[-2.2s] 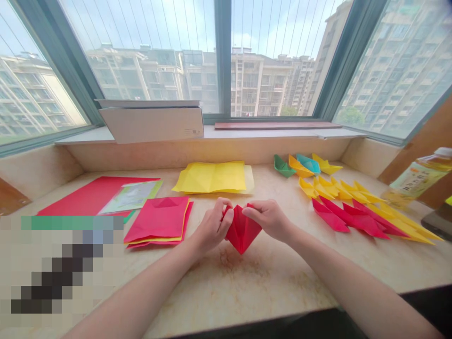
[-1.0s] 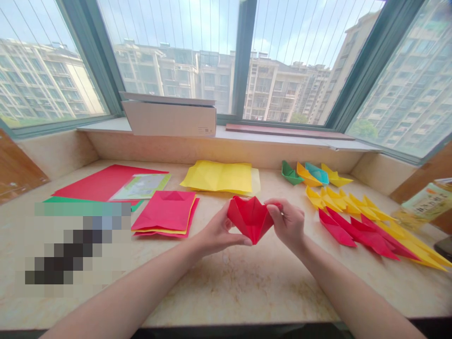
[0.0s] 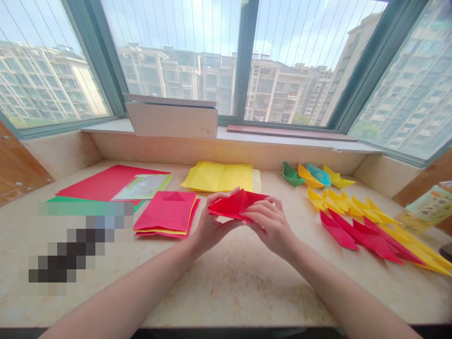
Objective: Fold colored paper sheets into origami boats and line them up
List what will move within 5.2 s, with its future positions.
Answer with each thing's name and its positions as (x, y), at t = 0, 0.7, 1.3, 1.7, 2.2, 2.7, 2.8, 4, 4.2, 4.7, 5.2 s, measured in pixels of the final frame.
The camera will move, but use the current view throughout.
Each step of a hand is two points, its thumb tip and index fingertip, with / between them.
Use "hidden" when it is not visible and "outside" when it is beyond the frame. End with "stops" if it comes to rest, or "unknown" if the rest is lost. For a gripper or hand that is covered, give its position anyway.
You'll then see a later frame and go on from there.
red origami paper boat: (239, 205) (237, 206) (239, 205) (241, 213) (233, 210) (236, 215) (235, 221) (237, 219) (243, 225) (248, 218) (253, 210)
left hand: (243, 221)/(228, 196) (247, 221)/(247, 205) (245, 212)/(248, 205) (247, 220)/(249, 207) (235, 203)/(241, 197) (234, 205)/(240, 199) (227, 198)/(235, 196) (245, 208)/(247, 211) (255, 218)/(253, 219) (255, 218)/(256, 229) (250, 219)/(250, 231)
right hand: (246, 222)/(242, 217) (248, 218)/(243, 220) (244, 213)/(249, 212) (243, 218)/(243, 229) (236, 230)/(236, 234) (236, 229)/(236, 237) (235, 233)/(237, 241) (249, 207)/(244, 213) (247, 206)/(245, 219) (253, 204)/(249, 212) unknown

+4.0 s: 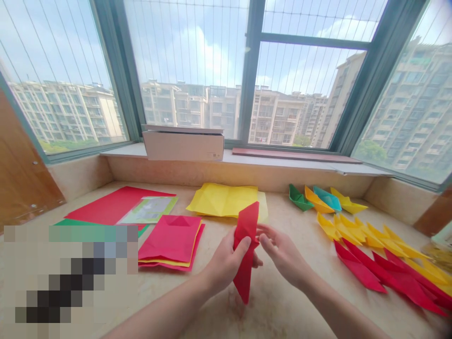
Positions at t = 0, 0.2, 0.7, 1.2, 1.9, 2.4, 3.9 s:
red origami paper boat: (246, 250) (253, 256) (258, 249) (263, 239) (246, 253) (248, 254) (249, 240)
left hand: (254, 237)/(256, 239) (265, 249)/(263, 250) (265, 249)/(267, 262) (259, 249)/(260, 264) (235, 254)/(237, 256) (240, 259)/(238, 262) (243, 248)/(238, 245)

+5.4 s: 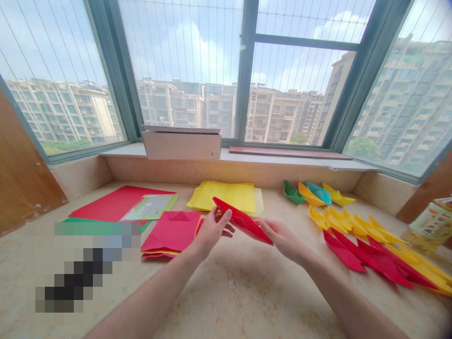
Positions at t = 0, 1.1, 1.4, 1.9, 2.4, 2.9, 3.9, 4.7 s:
red origami paper boat: (242, 221) (247, 238) (251, 245) (249, 250) (255, 261) (247, 240) (278, 209) (277, 205)
right hand: (258, 223)/(248, 228) (254, 234)/(253, 219) (257, 238)/(252, 241) (256, 230)/(253, 220) (265, 221)/(260, 211) (256, 232)/(249, 223) (283, 214)/(280, 206) (282, 220)/(277, 207)

